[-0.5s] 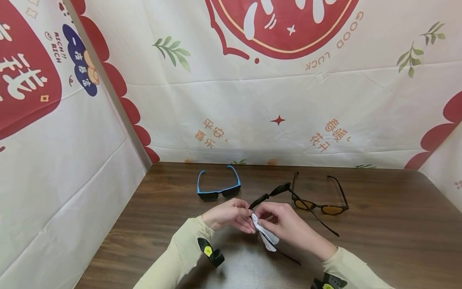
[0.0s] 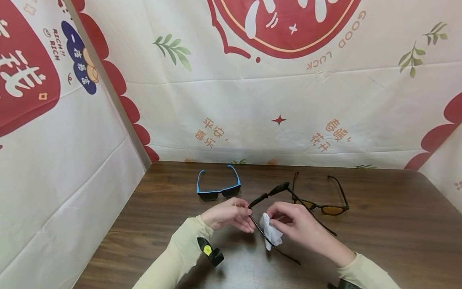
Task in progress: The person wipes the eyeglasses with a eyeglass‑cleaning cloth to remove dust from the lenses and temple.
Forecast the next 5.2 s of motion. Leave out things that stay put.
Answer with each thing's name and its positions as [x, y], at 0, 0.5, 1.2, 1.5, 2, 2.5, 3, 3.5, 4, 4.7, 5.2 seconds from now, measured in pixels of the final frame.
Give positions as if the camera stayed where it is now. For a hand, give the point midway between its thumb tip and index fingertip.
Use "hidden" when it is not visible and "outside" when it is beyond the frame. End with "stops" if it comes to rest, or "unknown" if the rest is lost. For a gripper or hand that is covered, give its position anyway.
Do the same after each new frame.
black sunglasses with dark lenses: [268, 195] [256, 186] [262, 192] [268, 197] [281, 206] [281, 208] [276, 204] [266, 198] [251, 181] [274, 184] [266, 201]
white cleaning cloth: [271, 231] [297, 250] [282, 267] [278, 260] [263, 245] [262, 247] [281, 251] [304, 246] [311, 231] [316, 235] [319, 239]
left hand: [258, 213] [249, 206] [252, 208] [255, 213] [260, 218] [260, 221] [257, 218] [247, 214] [237, 199] [252, 189] [249, 193]
right hand: [275, 221] [300, 238] [282, 253] [276, 247] [263, 234] [260, 232] [278, 242] [302, 235] [320, 225] [327, 229] [329, 230]

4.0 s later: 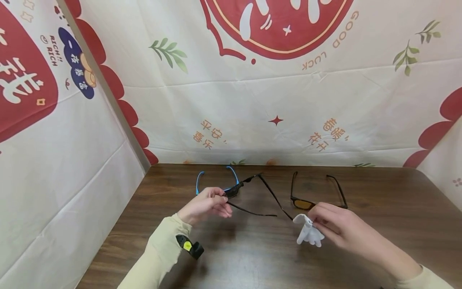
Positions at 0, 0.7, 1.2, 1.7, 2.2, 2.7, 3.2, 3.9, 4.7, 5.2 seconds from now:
black sunglasses with dark lenses: [243, 182] [265, 186] [261, 202] [250, 191] [244, 189] stops
dark-framed sunglasses with amber lenses: [317, 204] [317, 204] [317, 204] [317, 204] [317, 204] [317, 204] [315, 204] [311, 185] [281, 188] [275, 189]
white cleaning cloth: [308, 230] [314, 234] [317, 238] [319, 240] [321, 231] [324, 233] [319, 234] [325, 215] [291, 205] [270, 200]
blue-framed sunglasses: [218, 185] [218, 185] [218, 185] [207, 188] stops
left hand: [236, 200] [251, 189] [247, 194] [238, 188] [271, 184] [302, 199] [299, 204] [294, 193] [279, 214] [273, 219]
right hand: [318, 225] [325, 228] [327, 230] [329, 232] [332, 224] [336, 225] [330, 224] [337, 205] [293, 192] [279, 201]

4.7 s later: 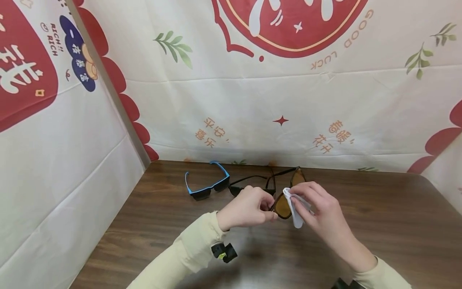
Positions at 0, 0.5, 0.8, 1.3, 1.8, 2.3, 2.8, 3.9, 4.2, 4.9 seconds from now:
dark-framed sunglasses with amber lenses: [290, 193] [284, 193] [279, 191] [280, 200] [278, 197] [282, 206] [284, 200] [287, 204] [290, 211] [289, 210]
white cleaning cloth: [296, 209] [275, 203] [283, 207] [280, 212] [280, 222] [282, 222] [283, 228] [290, 213] [284, 216] [283, 245]
left hand: [282, 217] [276, 222] [274, 221] [274, 229] [271, 227] [274, 234] [273, 230] [274, 232] stops
right hand: [298, 195] [284, 205] [280, 221] [285, 208] [282, 228] [286, 216] [285, 231] [288, 230] [292, 217] [283, 235]

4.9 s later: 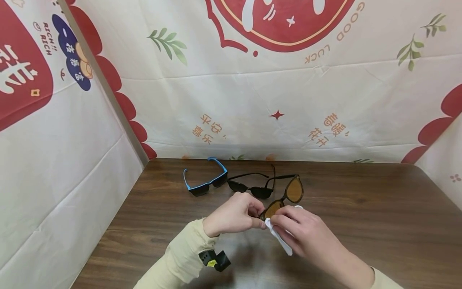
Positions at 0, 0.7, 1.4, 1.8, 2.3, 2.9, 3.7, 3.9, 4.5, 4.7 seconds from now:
white cleaning cloth: [280, 234] [280, 231] [295, 231] [308, 210] [299, 213] [306, 215] [290, 220] [297, 214] [289, 217] [294, 218]
left hand: [270, 225] [268, 230] [263, 226] [261, 228] [264, 229] [261, 227] stops
right hand: [279, 225] [280, 219] [297, 217] [314, 197] [297, 198] [308, 201] [298, 207] [304, 200] [293, 202] [296, 203]

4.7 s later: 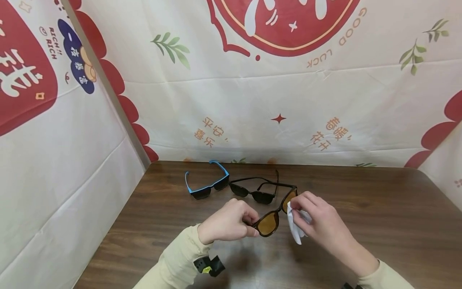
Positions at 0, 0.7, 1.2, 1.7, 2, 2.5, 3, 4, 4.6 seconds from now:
dark-framed sunglasses with amber lenses: [279, 210] [281, 214] [281, 213] [284, 212] [285, 204] [292, 183] [297, 180] [289, 206] [292, 219]
white cleaning cloth: [296, 223] [298, 217] [302, 226] [298, 219] [299, 226] [303, 238] [300, 241] [296, 237] [287, 235]
left hand: [261, 232] [262, 235] [261, 234] [264, 233] [266, 228] [279, 208] [278, 198] [274, 224] [282, 241]
right hand: [298, 208] [300, 203] [307, 210] [301, 202] [303, 211] [309, 223] [305, 226] [302, 225] [294, 221]

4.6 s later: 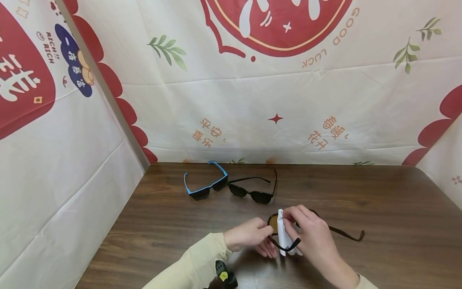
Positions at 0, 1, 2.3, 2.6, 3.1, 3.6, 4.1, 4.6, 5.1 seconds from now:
dark-framed sunglasses with amber lenses: [290, 218] [291, 221] [293, 222] [294, 222] [295, 220] [297, 214] stops
white cleaning cloth: [284, 234] [290, 244] [291, 240] [288, 241] [293, 245] [287, 243] [290, 235] [287, 247] [289, 234]
left hand: [281, 240] [278, 238] [280, 237] [282, 236] [280, 236] [284, 233] [282, 233] [283, 229] [280, 232]

